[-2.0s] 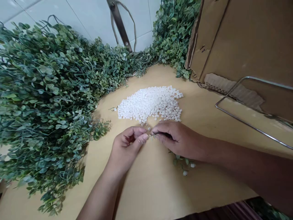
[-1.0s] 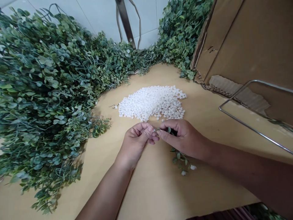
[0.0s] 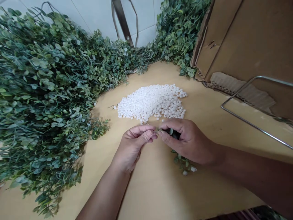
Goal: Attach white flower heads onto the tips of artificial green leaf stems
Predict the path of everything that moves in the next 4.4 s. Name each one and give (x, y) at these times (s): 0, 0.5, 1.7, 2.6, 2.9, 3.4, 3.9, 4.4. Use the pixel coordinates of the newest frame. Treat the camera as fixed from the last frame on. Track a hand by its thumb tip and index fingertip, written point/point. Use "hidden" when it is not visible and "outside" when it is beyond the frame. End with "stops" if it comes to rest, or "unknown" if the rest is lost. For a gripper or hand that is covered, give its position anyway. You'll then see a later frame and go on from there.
green leaf stem with white flowers: (179, 149) (178, 149) (178, 148) (174, 147) (174, 147) (175, 145) (174, 145) (171, 144)
right hand: (160, 133)/(161, 140) (161, 132)/(164, 140) (162, 132)/(165, 140) (162, 131)/(164, 138) (160, 129)/(160, 136) (162, 128)/(162, 134) stops

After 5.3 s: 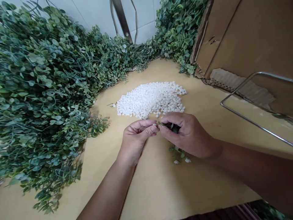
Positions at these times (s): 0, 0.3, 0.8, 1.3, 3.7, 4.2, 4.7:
green leaf stem: hidden hidden hidden hidden (87, 112) (108, 83) (157, 119)
right hand: (161, 126)/(163, 133) (162, 126)/(164, 133) (161, 128)/(163, 134) (161, 125)/(165, 133) (84, 117)/(90, 115) (103, 69)/(109, 75) (149, 105)/(164, 110)

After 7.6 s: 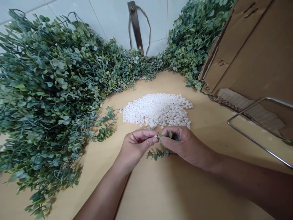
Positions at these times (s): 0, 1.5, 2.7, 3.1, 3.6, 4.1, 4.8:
small white flower head: (156, 136) (157, 130) hidden (161, 129) (159, 132) stops
left hand: (163, 141)/(158, 135) (161, 135)/(158, 132) (143, 126)/(144, 124) (137, 127)/(141, 127) (141, 131)/(142, 130) (161, 139)/(156, 133) (162, 140)/(157, 134)
right hand: (158, 139)/(169, 146) (159, 132)/(163, 139) (159, 135)/(166, 141) (163, 140)/(166, 144) (159, 141)/(164, 146) (159, 138)/(163, 143) (160, 139)/(166, 143)

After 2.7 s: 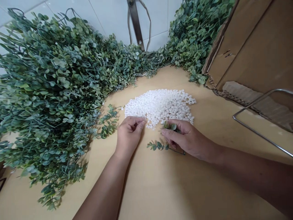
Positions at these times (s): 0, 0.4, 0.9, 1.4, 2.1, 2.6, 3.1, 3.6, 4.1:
left hand: (145, 122)/(146, 121) (139, 123)/(142, 123) (143, 127)/(144, 127) (163, 135)/(158, 129) (164, 136)/(159, 130) (167, 136)/(161, 133) (165, 135)/(162, 129) (157, 143)/(158, 143) (159, 137)/(157, 129)
right hand: (161, 131)/(169, 137) (165, 135)/(168, 140) (161, 137)/(167, 142) (162, 134)/(166, 138) (162, 135)/(168, 139) (163, 136)/(167, 141) (162, 132)/(164, 137) (159, 142)/(165, 136) (160, 140)/(161, 140)

